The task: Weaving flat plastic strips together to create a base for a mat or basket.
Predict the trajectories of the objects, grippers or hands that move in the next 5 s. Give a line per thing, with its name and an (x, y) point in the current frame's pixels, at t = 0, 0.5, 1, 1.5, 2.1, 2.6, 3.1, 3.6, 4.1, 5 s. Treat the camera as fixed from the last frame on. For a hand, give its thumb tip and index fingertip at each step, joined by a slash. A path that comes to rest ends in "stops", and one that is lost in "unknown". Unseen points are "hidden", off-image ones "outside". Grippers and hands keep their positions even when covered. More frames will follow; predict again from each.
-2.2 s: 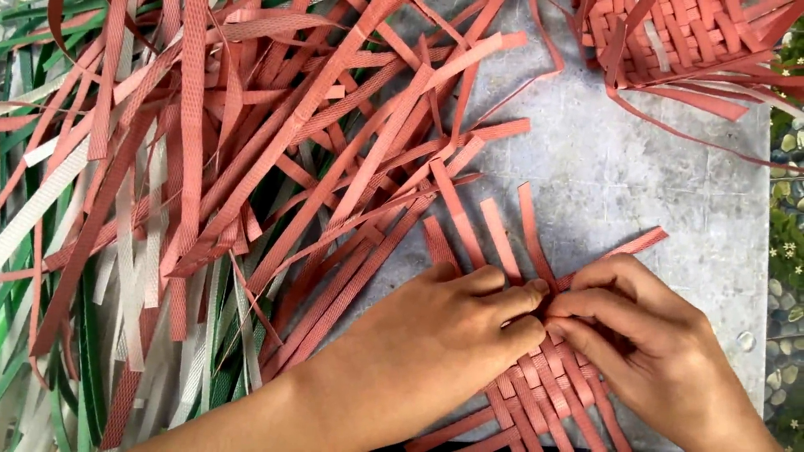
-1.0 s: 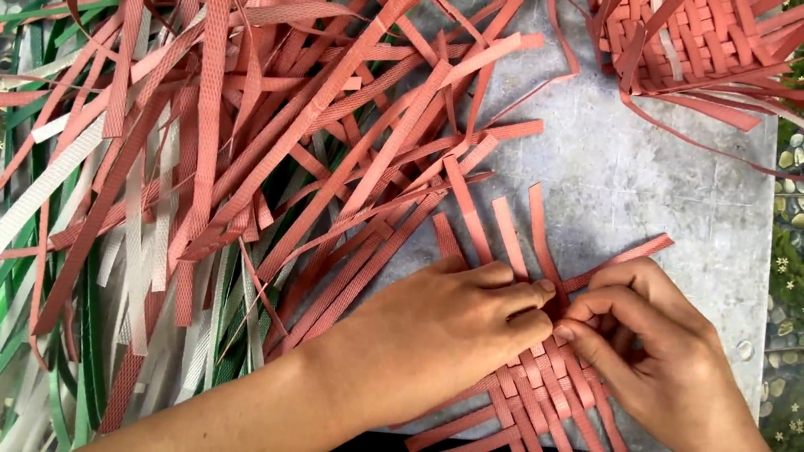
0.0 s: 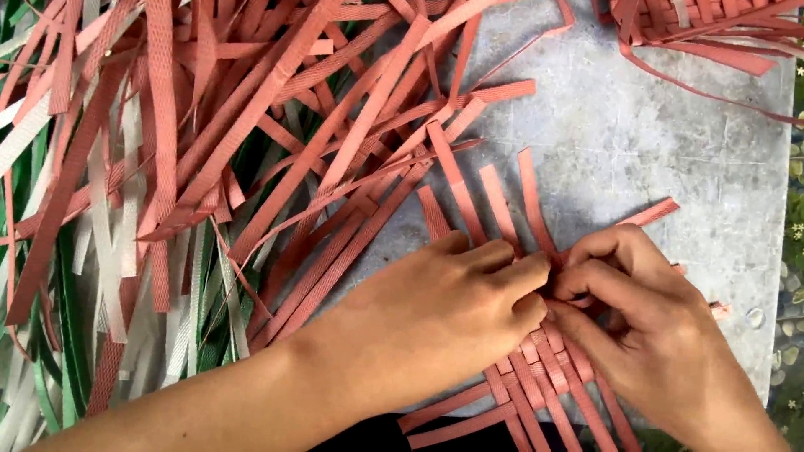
left hand: (489, 303)/(506, 311) (477, 315)/(507, 312) (482, 324)/(512, 320) (470, 317)/(517, 306) (465, 313)/(540, 294) (436, 290)/(516, 309) (462, 305)/(543, 299) (450, 300)/(541, 305) (459, 320)/(520, 313) (438, 298)/(523, 308)
right hand: (549, 308)/(555, 297) (548, 312)/(540, 301) (592, 301)/(570, 270) (565, 288)/(561, 298) (572, 294)/(568, 301) (547, 308)/(569, 304) (559, 294)/(586, 290) (572, 287)/(596, 292) (574, 285)/(598, 284) (579, 285)/(597, 285)

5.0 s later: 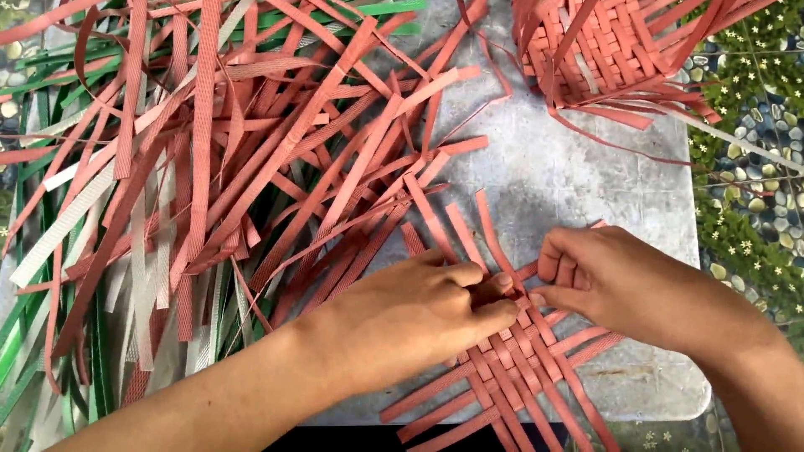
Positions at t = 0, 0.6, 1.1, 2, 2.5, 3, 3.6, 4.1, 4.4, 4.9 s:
flat woven base of red plastic strips: (494, 333) (495, 333) (495, 331) (495, 330) (492, 329) (494, 330) (491, 328) (494, 333) (503, 336) (513, 342)
left hand: (422, 311)/(490, 313) (424, 302)/(493, 297) (430, 304)/(495, 296) (433, 310)/(503, 294) (430, 302)/(508, 270) (432, 301)/(502, 275) (430, 297)/(500, 274) (420, 299)/(518, 267) (433, 308)/(531, 270) (510, 352)/(498, 307)
right hand: (537, 295)/(551, 294) (538, 296)/(550, 293) (532, 291)/(547, 303) (533, 297)/(526, 300) (543, 298)/(519, 296) (536, 306)/(532, 284) (572, 290)/(562, 282) (604, 261)/(641, 233) (585, 284)/(577, 269) (664, 351)/(646, 338)

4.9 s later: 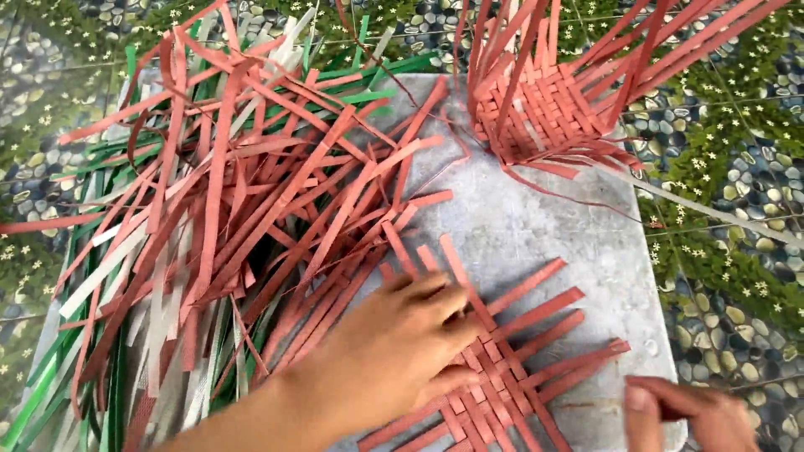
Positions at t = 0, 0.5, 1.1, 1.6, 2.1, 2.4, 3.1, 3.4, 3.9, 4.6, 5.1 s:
flat woven base of red plastic strips: (470, 374) (464, 370) (447, 384) outside outside (620, 451) (500, 398) (493, 397) (474, 367) (471, 367) (476, 362)
left hand: (467, 384)/(456, 342) (481, 365)/(472, 335) (422, 398)/(392, 346) outside outside outside (455, 449)/(474, 433) outside/(457, 418) outside/(498, 420) outside/(499, 409) (445, 414)/(463, 372)
right hand: (625, 385)/(613, 375) (511, 374)/(521, 331) (488, 379)/(501, 353) (625, 427)/(609, 424) outside/(737, 427) outside/(763, 397) outside (597, 448)/outside (609, 409)/(601, 432) (597, 433)/(576, 411) (510, 402)/(510, 393)

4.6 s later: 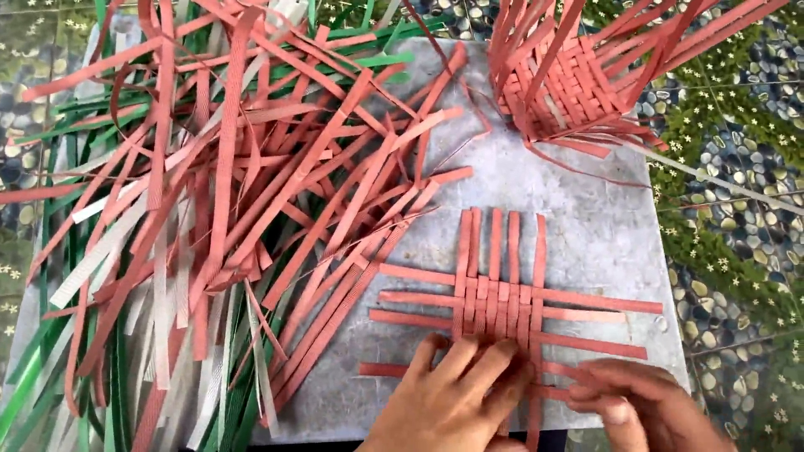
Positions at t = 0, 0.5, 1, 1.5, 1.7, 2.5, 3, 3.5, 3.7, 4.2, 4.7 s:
left hand: (537, 428)/(523, 370) (466, 377)/(484, 337) (473, 364)/(482, 329) (473, 363)/(484, 333) (469, 364)/(482, 334) (461, 370)/(480, 346) (459, 372)/(474, 353) (463, 378)/(467, 360) (458, 371)/(471, 358) (467, 382)/(479, 347) (467, 387)/(485, 343)
right hand: (617, 388)/(593, 370) (528, 364)/(526, 356) (512, 352)/(543, 388) (512, 356)/(539, 380) (510, 362)/(538, 383) (508, 358)/(524, 379) (504, 351)/(523, 382) (504, 353)/(518, 359) (553, 375)/(572, 357) (564, 378)/(553, 375) (552, 369)/(542, 373)

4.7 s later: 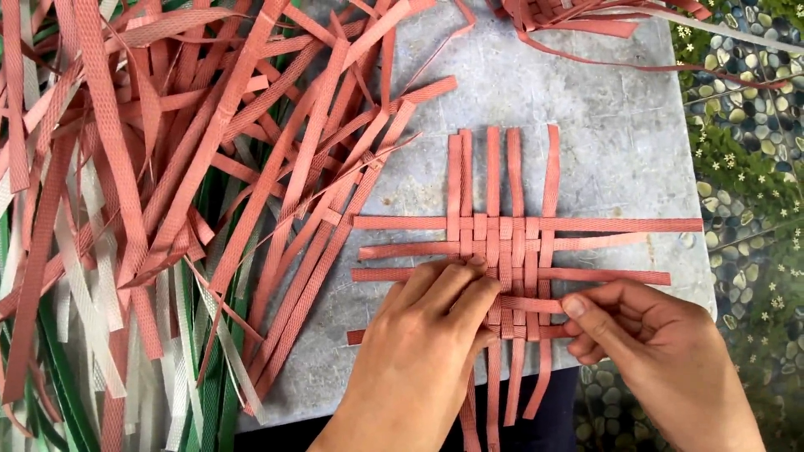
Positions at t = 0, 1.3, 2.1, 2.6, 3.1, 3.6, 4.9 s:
left hand: (481, 341)/(497, 292) (479, 334)/(493, 290) (483, 333)/(495, 285) (489, 335)/(499, 281) (497, 323)/(500, 278) (472, 325)/(495, 288) (457, 311)/(496, 285)
right hand: (574, 307)/(561, 311) (574, 315)/(556, 314) (553, 316)/(568, 333) (559, 310)/(552, 329) (551, 314)/(574, 332) (562, 307)/(547, 318) (551, 302)/(587, 320)

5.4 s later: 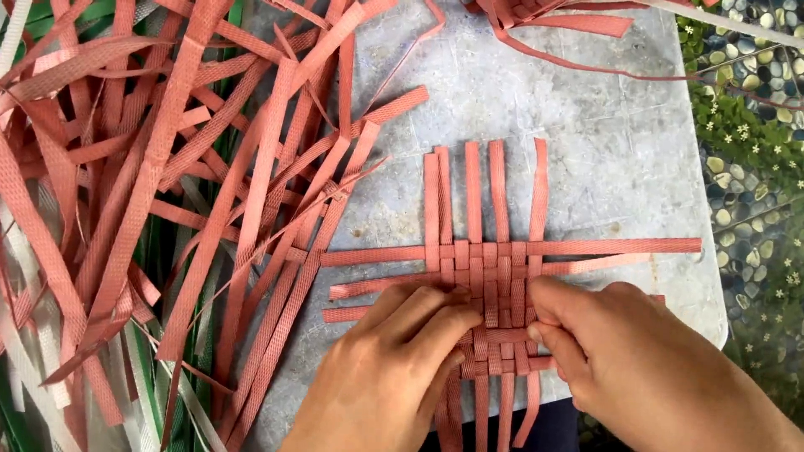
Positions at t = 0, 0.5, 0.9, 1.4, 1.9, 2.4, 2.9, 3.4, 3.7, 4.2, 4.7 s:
flat woven base of red plastic strips: (484, 308) (483, 311) (484, 325) (484, 332) (483, 322) (486, 323) (483, 329) (482, 318) (488, 330) (485, 336) (536, 285)
left hand: (446, 351)/(475, 324) (428, 353)/(444, 320) (385, 359)/(418, 353) (429, 346)/(425, 356) (433, 351)/(418, 356) (390, 363)/(422, 340) (431, 379)/(413, 318) (452, 384)/(427, 324) (450, 379)/(427, 327) (464, 387)/(427, 288) (386, 377)/(387, 276)
right hand: (538, 329)/(566, 348) (541, 331)/(576, 358) (514, 365)/(498, 316) (506, 370)/(488, 339) (506, 369)/(489, 334) (562, 359)/(534, 308) (550, 358)/(562, 290) (527, 357)/(550, 282) (522, 358)/(539, 287) (539, 316)/(542, 263) (735, 316)/(709, 286)

